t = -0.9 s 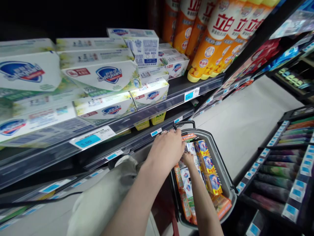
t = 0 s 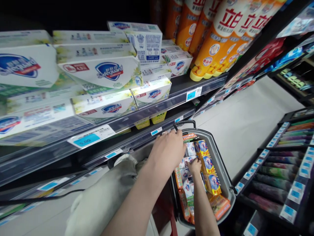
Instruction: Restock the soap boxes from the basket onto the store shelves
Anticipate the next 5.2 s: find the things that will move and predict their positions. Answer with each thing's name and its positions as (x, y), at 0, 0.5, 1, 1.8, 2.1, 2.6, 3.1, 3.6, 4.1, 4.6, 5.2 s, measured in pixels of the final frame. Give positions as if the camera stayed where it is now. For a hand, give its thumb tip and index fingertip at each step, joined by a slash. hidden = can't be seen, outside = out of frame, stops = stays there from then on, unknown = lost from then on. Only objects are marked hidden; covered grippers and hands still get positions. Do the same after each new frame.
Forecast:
white and pink Safeguard soap box: (179, 63) (179, 63) (179, 63) (179, 63) (179, 63) (179, 63) (179, 63) (179, 63) (179, 62) (185, 56) (196, 150)
left hand: (184, 144)/(180, 138) (183, 144)/(179, 139) (184, 144)/(178, 139) (183, 145)/(178, 141) (185, 146)/(179, 141) (186, 146)/(180, 140) (183, 146)/(178, 140) (186, 150)/(179, 140) (180, 148)/(175, 137) (181, 147)/(177, 138) (177, 146)/(173, 138)
right hand: (188, 162)/(196, 159) (180, 157)/(179, 153) (189, 152)/(192, 149) (189, 153)/(195, 151) (181, 157)/(181, 154) (190, 161)/(196, 161) (190, 162)/(198, 162) (193, 98)/(191, 92) (175, 69)/(170, 55) (192, 69)/(190, 59) (202, 150)/(204, 151)

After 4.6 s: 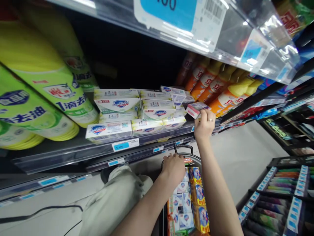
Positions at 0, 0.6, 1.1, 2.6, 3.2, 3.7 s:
white and pink Safeguard soap box: (197, 110) (192, 175) (180, 172) (181, 170) (182, 170) (186, 171)
right hand: (200, 116)/(199, 110) (196, 176)/(198, 178) (180, 172)/(180, 175) (176, 172)/(174, 171) (178, 174)/(177, 172) (180, 193)/(180, 199)

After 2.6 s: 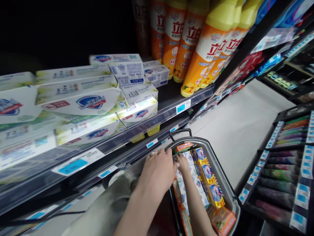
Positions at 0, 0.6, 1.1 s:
right hand: (179, 159)/(177, 158) (181, 161)/(181, 158) (188, 177)/(190, 182)

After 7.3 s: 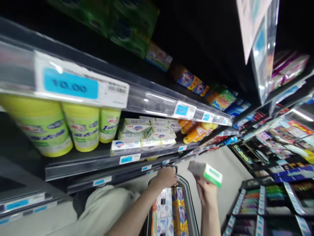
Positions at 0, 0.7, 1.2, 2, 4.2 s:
white and green Safeguard soap box: (205, 173) outside outside (159, 235) hidden
left hand: (176, 178)/(173, 173) (168, 189)/(163, 181) (169, 189)/(165, 181) (171, 191)/(166, 181) (171, 192)/(166, 184)
right hand: (198, 177)/(203, 168) outside unknown

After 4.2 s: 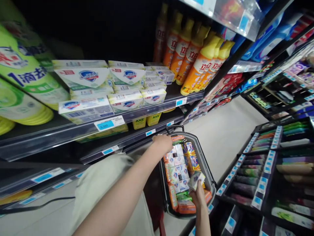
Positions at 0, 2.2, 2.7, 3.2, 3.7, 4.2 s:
white and green Safeguard soap box: (128, 74) (133, 76) (127, 119) hidden outside (192, 190)
right hand: (200, 181)/(196, 179) (134, 77)/(130, 67) (146, 124)/(141, 105) unknown

